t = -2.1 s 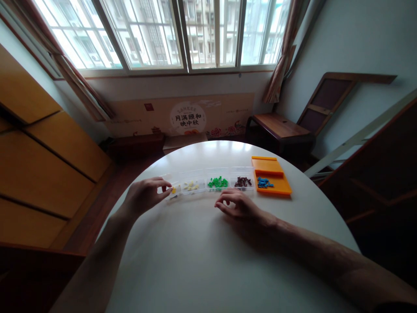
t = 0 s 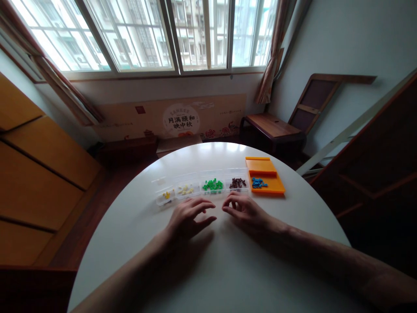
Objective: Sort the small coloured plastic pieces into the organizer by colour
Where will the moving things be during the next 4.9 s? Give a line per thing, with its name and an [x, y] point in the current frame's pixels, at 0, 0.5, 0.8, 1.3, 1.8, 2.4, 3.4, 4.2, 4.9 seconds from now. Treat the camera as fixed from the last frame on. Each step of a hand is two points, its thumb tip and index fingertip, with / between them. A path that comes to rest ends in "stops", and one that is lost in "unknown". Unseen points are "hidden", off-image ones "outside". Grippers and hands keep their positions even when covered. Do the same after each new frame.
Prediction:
orange hinged plastic case: [265, 180] [265, 180] [265, 180] [265, 180] [265, 180] [265, 180] [266, 179] [277, 191] [274, 203]
tiny yellow plastic piece: [223, 207] [198, 201] [185, 198] [165, 194] hidden hidden hidden hidden hidden
left hand: [215, 217]/[215, 209] [212, 216]/[216, 213] [204, 208]/[206, 209] [163, 195]/[162, 196] [196, 210]/[199, 203] [213, 227]/[218, 213] [262, 236]/[261, 203] [278, 244]/[273, 211] [260, 221]/[258, 198]
right hand: [224, 209]/[224, 212] [216, 213]/[217, 215] [218, 209]/[219, 212] [216, 217]/[218, 220] [228, 231]/[222, 226] [273, 160]/[276, 147] [268, 167]/[268, 160] [292, 172]/[291, 163] [288, 224]/[276, 204]

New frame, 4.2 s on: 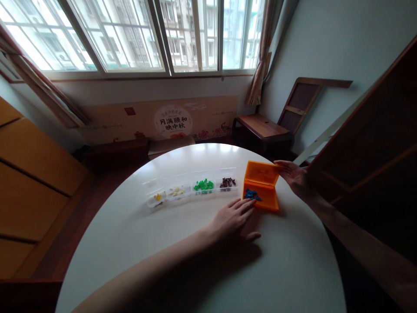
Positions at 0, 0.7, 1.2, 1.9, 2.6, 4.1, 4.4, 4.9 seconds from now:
orange hinged plastic case: [261, 189] [257, 199] [263, 192] [257, 175] [253, 176] [255, 181] stops
clear box of brown pieces: [228, 183] [228, 183] [228, 183] [228, 183] [228, 183] [226, 196] [225, 196] [260, 177]
left hand: [262, 237]/[258, 207] [247, 218]/[244, 196] [248, 219]/[246, 194] [242, 233]/[245, 206] [223, 233]/[228, 213] [221, 220]/[224, 195] [220, 220]/[225, 197] [218, 218]/[221, 201]
right hand: [276, 171]/[274, 162] [272, 218]/[260, 200] [267, 205]/[264, 186] [252, 183]/[258, 169] [253, 185]/[257, 171] [233, 213]/[221, 193] [231, 207]/[220, 193] [257, 180]/[260, 165]

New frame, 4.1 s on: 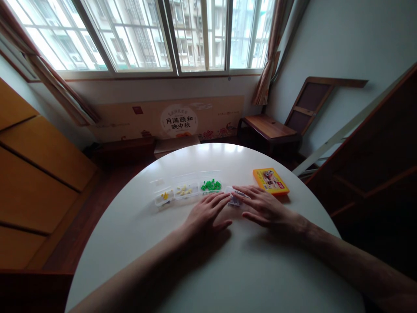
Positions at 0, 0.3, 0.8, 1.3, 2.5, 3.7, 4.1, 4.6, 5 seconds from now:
clear box of brown pieces: [235, 197] [235, 198] [271, 179] [266, 176] stops
clear box of green pieces: [210, 186] [210, 186] [210, 186] [210, 186] [210, 186] [223, 191] [224, 192] [234, 191] [275, 186]
left hand: [231, 222]/[234, 196] [230, 221]/[235, 198] [227, 219]/[230, 202] [226, 219]/[230, 203] [226, 221]/[230, 205] [217, 204]/[217, 189] [217, 203]/[220, 191] [219, 205]/[218, 187] [219, 207]/[219, 191]
right hand: [243, 215]/[231, 194] [242, 209]/[230, 194] [268, 182]/[271, 166] [270, 183]/[264, 166] [273, 180]/[261, 166] [222, 183]/[215, 181] [228, 198]/[219, 195] [238, 199]/[231, 190] [283, 193]/[274, 182]

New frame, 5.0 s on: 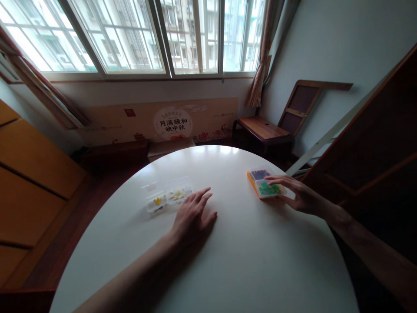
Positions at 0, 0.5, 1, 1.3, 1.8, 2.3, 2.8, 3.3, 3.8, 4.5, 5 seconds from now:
clear box of cream pieces: [179, 196] [179, 196] [179, 196] [179, 196] [179, 196] [179, 195] [191, 199] [204, 200] [226, 193] [263, 174] [263, 174]
left hand: [213, 211]/[213, 195] [214, 212]/[214, 197] [213, 212]/[213, 197] [213, 212]/[214, 197] [213, 213]/[214, 197] [186, 202]/[179, 170] [190, 204]/[192, 192] [201, 207]/[202, 203] [203, 210]/[207, 194] [203, 211]/[206, 198] [203, 211]/[206, 202]
right hand: [276, 195]/[267, 184] [278, 192]/[267, 178] [275, 195]/[271, 170] [273, 196]/[273, 172] [270, 196]/[272, 172] [266, 206]/[262, 188] [210, 210]/[205, 185] [212, 209]/[208, 202] [229, 203]/[229, 186] [259, 178]/[269, 167] [240, 198]/[238, 186]

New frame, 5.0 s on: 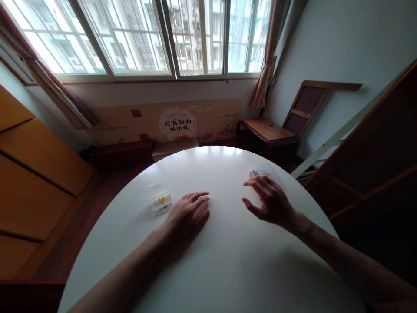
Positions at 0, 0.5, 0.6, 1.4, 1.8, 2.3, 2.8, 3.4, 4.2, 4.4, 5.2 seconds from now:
small clear box of yellow pieces: [162, 203] [173, 201] [175, 200] [193, 197] [212, 204] [213, 209] [213, 208] [251, 176] [268, 168] stops
left hand: [207, 211]/[210, 202] [197, 204]/[198, 188] [185, 203]/[178, 172] [193, 203]/[195, 194] [205, 208]/[212, 205] [211, 213]/[214, 206] [211, 213]/[214, 204] [210, 213]/[212, 199] [211, 215]/[214, 202] stops
right hand: [245, 199]/[242, 187] [221, 218]/[214, 196] [221, 218]/[214, 196] [222, 218]/[215, 197] [222, 218]/[217, 201] [218, 216]/[214, 203] [219, 216]/[215, 207] [250, 184]/[245, 170] [267, 173]/[264, 161] [268, 174]/[262, 162] [263, 174]/[267, 162]

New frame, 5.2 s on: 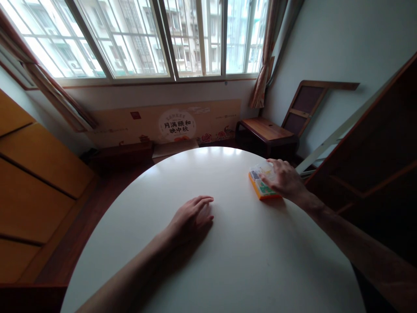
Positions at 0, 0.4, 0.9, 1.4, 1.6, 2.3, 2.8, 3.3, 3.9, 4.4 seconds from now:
small clear box of yellow pieces: [266, 170] [266, 169] [266, 169] [267, 172] [267, 172] [267, 172] [267, 172] [268, 172] [233, 189] [196, 218]
left hand: [211, 217]/[214, 203] [210, 217]/[214, 203] [211, 217]/[214, 203] [211, 220]/[212, 205] [216, 229]/[210, 201] [219, 240]/[214, 205] [219, 240]/[214, 206] [212, 230]/[210, 209] [209, 225]/[206, 206] [205, 224]/[205, 208]
right hand: [261, 174]/[265, 162] [263, 172]/[268, 160] [262, 173]/[268, 160] [253, 202]/[252, 180] [234, 224]/[231, 195] unknown

